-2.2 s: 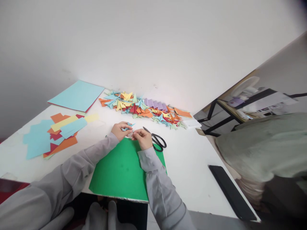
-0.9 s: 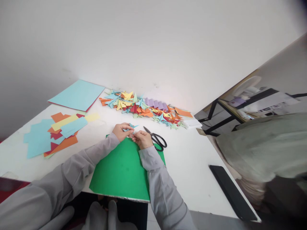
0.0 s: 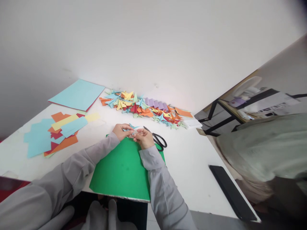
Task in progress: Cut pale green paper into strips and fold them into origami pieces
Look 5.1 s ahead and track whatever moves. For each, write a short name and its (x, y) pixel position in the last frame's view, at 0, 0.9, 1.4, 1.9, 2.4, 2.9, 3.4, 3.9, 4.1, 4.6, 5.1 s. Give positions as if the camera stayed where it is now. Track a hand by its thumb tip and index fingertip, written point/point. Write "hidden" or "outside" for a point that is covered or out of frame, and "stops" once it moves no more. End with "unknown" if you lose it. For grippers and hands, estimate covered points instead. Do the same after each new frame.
light blue origami piece: (133, 129) (133, 125) (133, 122) (137, 124) (133, 128) (134, 127) (131, 129) (133, 127) stops
left hand: (136, 132)/(134, 131) (134, 130)/(135, 128) (137, 132)/(137, 124) (141, 140)/(144, 127) (133, 126)/(128, 117) (134, 130)/(135, 128) stops
right hand: (133, 135)/(137, 131) (135, 132)/(137, 130) (133, 129)/(136, 130) (135, 129)/(137, 130) (136, 132)/(135, 132) (136, 131)/(135, 129) (136, 129)/(134, 130) (137, 129)/(134, 130) (137, 129)/(135, 129) (146, 125)/(143, 123) (135, 130)/(136, 125)

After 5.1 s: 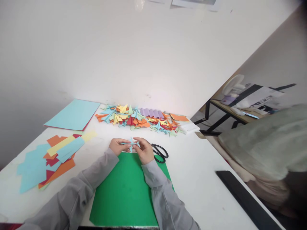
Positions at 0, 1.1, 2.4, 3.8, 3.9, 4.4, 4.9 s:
light blue origami piece: (132, 143) (134, 144) (134, 141) (169, 123) hidden hidden hidden
left hand: (132, 146)/(131, 143) (130, 144)/(131, 142) (127, 139)/(126, 137) (125, 136)/(124, 135) (125, 136)/(124, 135) (126, 137)/(125, 138) (128, 142)/(129, 139)
right hand: (133, 145)/(134, 140) (135, 144)/(137, 143) (137, 142)/(138, 142) (169, 125)/(172, 124) (174, 126)/(176, 126) (179, 138)/(179, 139) (108, 180)/(99, 162)

